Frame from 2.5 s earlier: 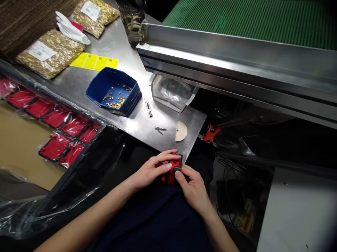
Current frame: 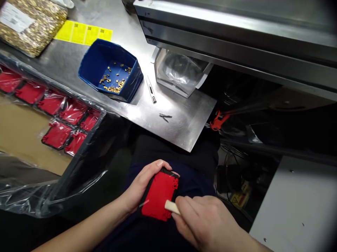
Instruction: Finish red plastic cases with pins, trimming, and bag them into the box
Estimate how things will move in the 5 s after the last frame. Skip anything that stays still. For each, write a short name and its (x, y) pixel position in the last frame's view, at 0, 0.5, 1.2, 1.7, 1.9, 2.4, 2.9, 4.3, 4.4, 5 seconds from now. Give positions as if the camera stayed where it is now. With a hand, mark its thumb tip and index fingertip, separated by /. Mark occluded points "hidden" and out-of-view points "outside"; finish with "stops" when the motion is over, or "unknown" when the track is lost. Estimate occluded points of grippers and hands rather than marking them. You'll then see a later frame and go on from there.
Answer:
red plastic case with black rim: (160, 195) (162, 196) (162, 198) (159, 196) (159, 198) (159, 197) (161, 194) (161, 187) (159, 189) (149, 167)
beige half-round felt pad: (172, 207) (165, 202) (172, 206) (172, 199) (170, 200) (171, 195) (171, 191) (166, 196) (169, 168) (183, 124)
left hand: (163, 161)/(170, 170) (169, 165)/(174, 176) (173, 166)/(176, 177) (169, 164)/(172, 175) (169, 164)/(172, 176) (169, 163)/(172, 176) (169, 161)/(173, 175) (166, 157)/(172, 167) (166, 156)/(171, 167) (143, 148)/(158, 147)
right hand: (175, 213)/(180, 218) (173, 211)/(178, 216) (176, 211)/(178, 216) (175, 201)/(178, 209) (173, 202)/(176, 211) (174, 197)/(177, 205) (175, 197)/(178, 205) (172, 193)/(174, 198) (176, 171)/(176, 173) (221, 124)/(214, 117)

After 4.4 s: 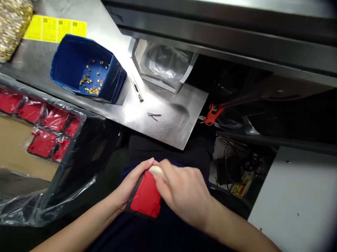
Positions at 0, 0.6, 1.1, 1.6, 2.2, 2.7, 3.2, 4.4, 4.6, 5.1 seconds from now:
red plastic case with black rim: (146, 195) (137, 171) (140, 175) (140, 178) (139, 179) (143, 171) (147, 169) (141, 168) (129, 165) (137, 170)
beige half-round felt pad: (157, 172) (173, 122) stops
orange air blow gun: (213, 115) (214, 115) (207, 159) (176, 181) (176, 188) (244, 226) (226, 187) (192, 168) (210, 138) (209, 114)
left hand: (154, 159)/(160, 170) (128, 152)/(147, 150) (134, 160)/(145, 156) (136, 165)/(146, 160) (130, 168)/(144, 160) (139, 157)/(149, 153) (142, 157)/(150, 151) (142, 179)/(151, 150) (118, 159)/(133, 142) (129, 159)/(144, 149)
right hand: (160, 177)/(162, 178) (215, 120)/(208, 112) (217, 160)/(209, 155) (189, 183)/(189, 182) (194, 189)/(196, 193) (254, 237)/(272, 238) (243, 187)/(249, 189) (202, 166)/(198, 166) (214, 138)/(207, 131) (215, 121)/(213, 109)

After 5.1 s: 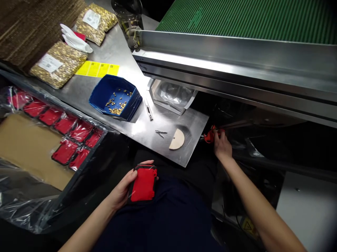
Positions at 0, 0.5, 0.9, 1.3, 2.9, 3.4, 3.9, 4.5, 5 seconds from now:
red plastic case with black rim: (143, 183) (162, 164) (175, 153) (171, 152) stops
beige half-round felt pad: (177, 139) (181, 136) (188, 132) (188, 132) (113, 205) (115, 201) (114, 201) (108, 190) (153, 137)
orange air blow gun: (211, 134) (216, 135) (216, 135) (210, 136) (118, 210) (117, 208) (116, 205) (202, 234) (213, 136)
small metal pins: (161, 133) (161, 133) (161, 133) (162, 129) (158, 116) stops
left hand: (138, 170)/(151, 162) (162, 149)/(169, 155) (177, 141)/(172, 147) (160, 133)/(164, 129) (112, 195)/(121, 186) (118, 205)/(117, 183) (115, 195)/(124, 187) (106, 179)/(117, 175) (157, 135)/(153, 130)
right hand: (217, 141)/(215, 130) (181, 137)/(180, 128) (212, 148)/(209, 142) (217, 136)/(210, 128) (131, 210)/(134, 203) unknown

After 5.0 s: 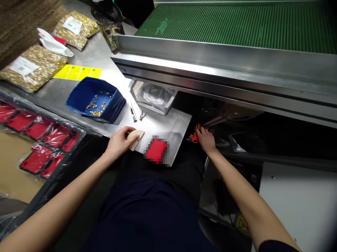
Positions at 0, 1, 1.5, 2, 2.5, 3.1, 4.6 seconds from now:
red plastic case with black rim: (156, 150) (156, 150) (156, 150) (156, 150) (156, 150) (167, 150) (172, 161)
small clear plastic bag: hidden hidden (151, 116) (134, 125) (118, 164) (141, 158) (168, 147)
left hand: (139, 136)/(136, 131) (163, 96)/(160, 93) (147, 98)/(147, 110) (127, 117)/(120, 115) (107, 166)/(108, 171) (131, 157)/(123, 171) (160, 148)/(162, 151)
right hand: (199, 136)/(195, 130) (201, 171)/(202, 169) (150, 130)/(158, 121) (152, 134)/(157, 142) (145, 165)/(150, 165) (168, 157)/(169, 156) (175, 167)/(173, 167)

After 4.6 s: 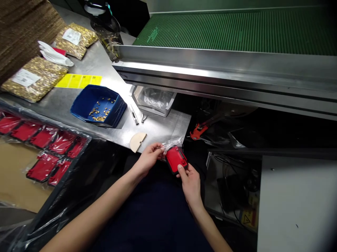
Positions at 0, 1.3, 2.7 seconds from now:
red plastic case with black rim: (176, 160) (177, 154) (165, 156)
small clear plastic bag: (172, 146) (175, 144) (167, 155)
left hand: (164, 148)/(166, 150) (180, 161)/(184, 158) (153, 151)/(155, 147)
right hand: (179, 165)/(177, 165) (181, 164)/(179, 160) (183, 155)/(182, 157)

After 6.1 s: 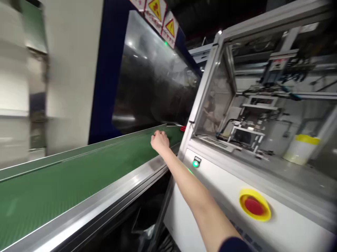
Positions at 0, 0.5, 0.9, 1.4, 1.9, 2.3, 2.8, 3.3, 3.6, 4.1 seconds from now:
right hand: (153, 137)/(155, 135) (151, 134)/(154, 132) outside unknown

